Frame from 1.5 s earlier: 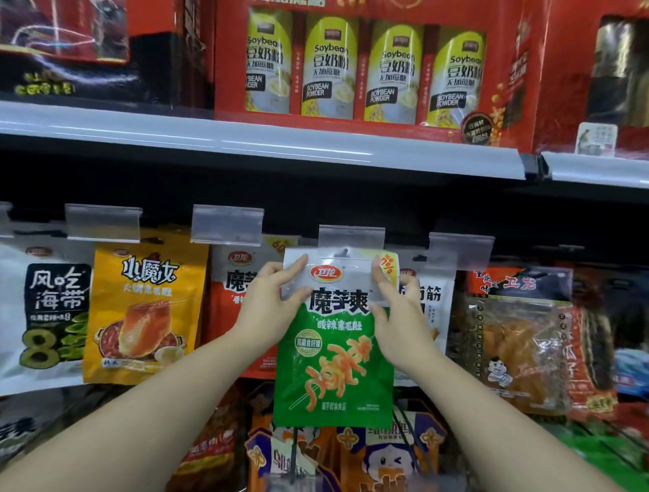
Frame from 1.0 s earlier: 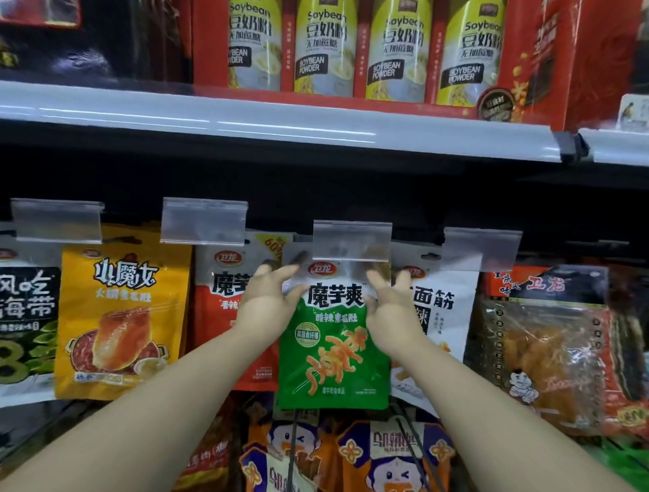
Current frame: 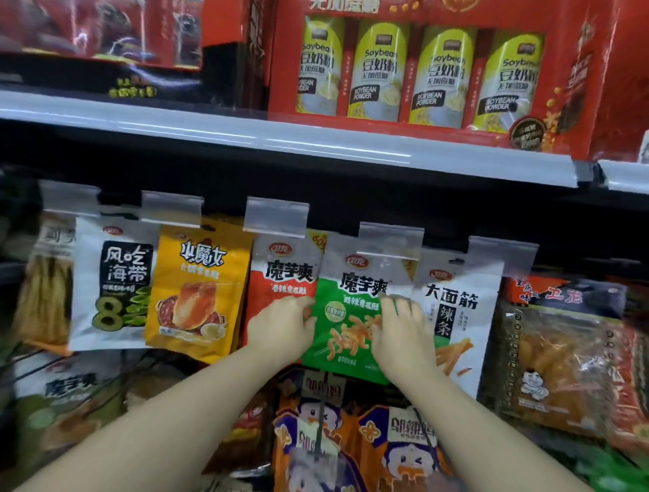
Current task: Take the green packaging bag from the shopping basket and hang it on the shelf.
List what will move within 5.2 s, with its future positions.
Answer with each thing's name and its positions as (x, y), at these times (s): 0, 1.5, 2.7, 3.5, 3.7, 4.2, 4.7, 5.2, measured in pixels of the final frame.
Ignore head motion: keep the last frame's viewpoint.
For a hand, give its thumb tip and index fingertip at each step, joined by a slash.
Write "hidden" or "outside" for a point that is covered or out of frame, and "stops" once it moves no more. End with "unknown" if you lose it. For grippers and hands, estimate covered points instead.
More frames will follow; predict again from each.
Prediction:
green and white snack bag: hidden outside outside outside outside outside outside (39, 389)
left hand: (314, 311)/(317, 293) outside outside outside outside outside outside (32, 333)/(35, 340)
right hand: (375, 323)/(380, 289) outside outside outside outside outside (21, 439)/(20, 464) (103, 364)/(115, 401)

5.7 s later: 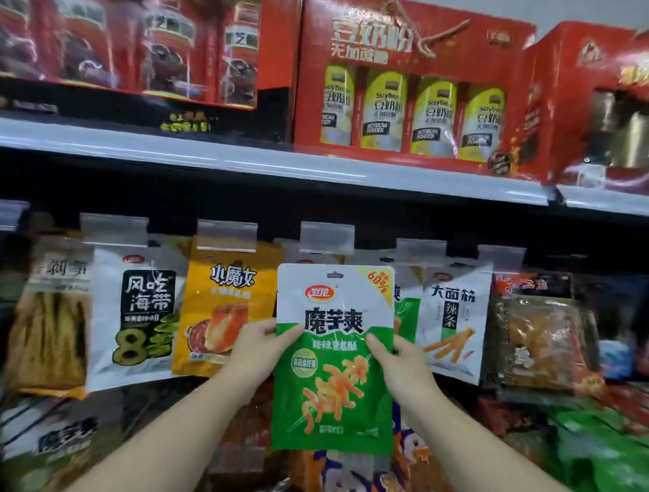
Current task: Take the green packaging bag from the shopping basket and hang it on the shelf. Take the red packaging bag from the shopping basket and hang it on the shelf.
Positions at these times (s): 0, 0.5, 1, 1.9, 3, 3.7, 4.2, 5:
green and white snack bag: (334, 357) (399, 342) (408, 330) (388, 325) (382, 313) stops
left hand: (303, 327)/(304, 330) (372, 312)/(374, 310) (387, 288)/(377, 312) (367, 285)/(361, 304) (333, 309)/(328, 309) (121, 485)/(120, 480) outside outside
right hand: (365, 333)/(365, 352) (429, 318)/(425, 324) (439, 307)/(434, 316) (418, 299)/(421, 298) (413, 316)/(426, 295) (237, 486)/(262, 462) outside outside

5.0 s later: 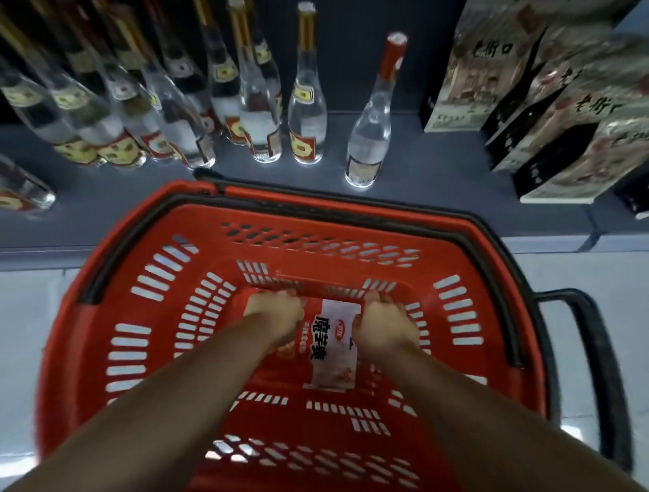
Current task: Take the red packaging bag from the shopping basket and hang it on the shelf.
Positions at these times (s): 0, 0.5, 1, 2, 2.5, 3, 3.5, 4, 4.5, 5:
red and white snack bag: (308, 343) (302, 339) (290, 319) hidden hidden hidden hidden hidden hidden hidden
left hand: (295, 322)/(301, 305) (301, 322)/(313, 295) (289, 307)/(286, 296) (187, 7)/(225, 29) unknown
right hand: (359, 313)/(369, 294) (354, 324)/(361, 312) (329, 337)/(347, 335) (456, 17)/(450, 25) unknown

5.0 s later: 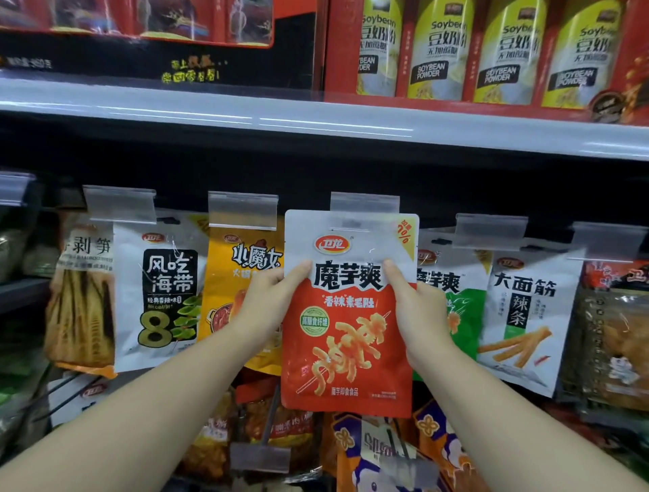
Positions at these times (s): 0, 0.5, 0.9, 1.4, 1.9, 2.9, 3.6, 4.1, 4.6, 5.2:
red and white snack bag: (349, 313) (351, 323) (350, 308) (346, 313) (351, 311) (347, 298) (334, 300) stops
left hand: (310, 263)/(317, 282) (314, 257)/(321, 281) (313, 253)/(319, 247) (313, 236)/(317, 256) (323, 235)/(326, 254) (313, 254)/(296, 241) (214, 411)/(214, 383) outside outside outside
right hand: (383, 259)/(384, 289) (384, 260)/(392, 291) (384, 258)/(380, 261) (372, 230)/(379, 266) (386, 234)/(394, 265) (377, 262)/(402, 249) (315, 398)/(330, 368) outside outside outside

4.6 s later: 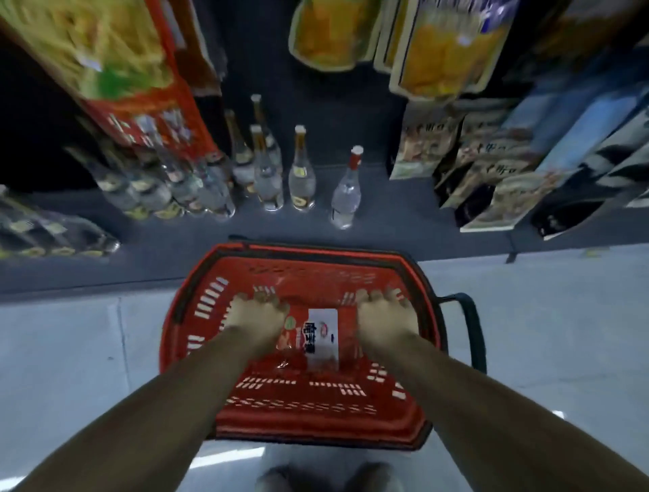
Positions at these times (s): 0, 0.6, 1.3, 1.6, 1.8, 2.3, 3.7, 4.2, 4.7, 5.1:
red and white snack bag: (301, 339) (301, 337) (301, 307) (298, 291) (300, 286) (320, 179) hidden hidden hidden hidden
left hand: (280, 316)/(280, 302) (295, 321)/(301, 302) (291, 309)/(291, 292) (291, 300)/(289, 288) (288, 295)/(288, 289) (278, 197)/(281, 191) unknown
right hand: (365, 323)/(363, 292) (341, 335)/(339, 315) (327, 324)/(346, 311) (313, 299)/(315, 290) (318, 293)/(319, 287) (360, 195)/(357, 195) unknown

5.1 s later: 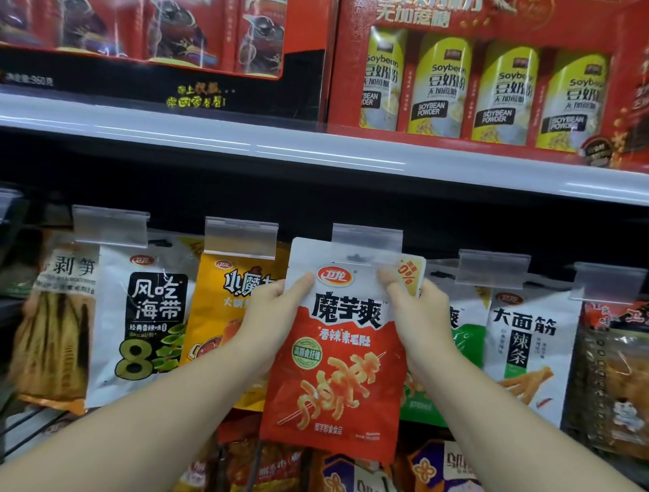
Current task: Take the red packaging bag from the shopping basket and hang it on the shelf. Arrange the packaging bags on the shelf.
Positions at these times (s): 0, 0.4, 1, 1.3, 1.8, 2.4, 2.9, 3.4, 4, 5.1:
red and white snack bag: (341, 350) (342, 341) (346, 338) (344, 330) (343, 330) (334, 329) stops
yellow snack bag: (223, 317) (223, 317) (223, 317) (223, 317) (223, 317) (223, 317) (215, 318) (229, 318) (231, 325) (238, 320)
left hand: (312, 275)/(323, 290) (316, 258)/(324, 273) (316, 264)/(323, 281) (316, 260)/(308, 288) (317, 265)/(309, 293) (231, 312)/(220, 283) (220, 265)/(216, 240) (223, 264)/(216, 252) (229, 266)/(244, 249) (260, 287)/(250, 256)
right hand: (381, 267)/(383, 286) (376, 262)/(382, 283) (376, 265)/(377, 281) (378, 274)/(386, 285) (377, 277)/(383, 291) (357, 328)/(382, 293) (247, 278)/(271, 246) (253, 290)/(280, 259) (249, 276)/(266, 256) (263, 320)/(271, 274)

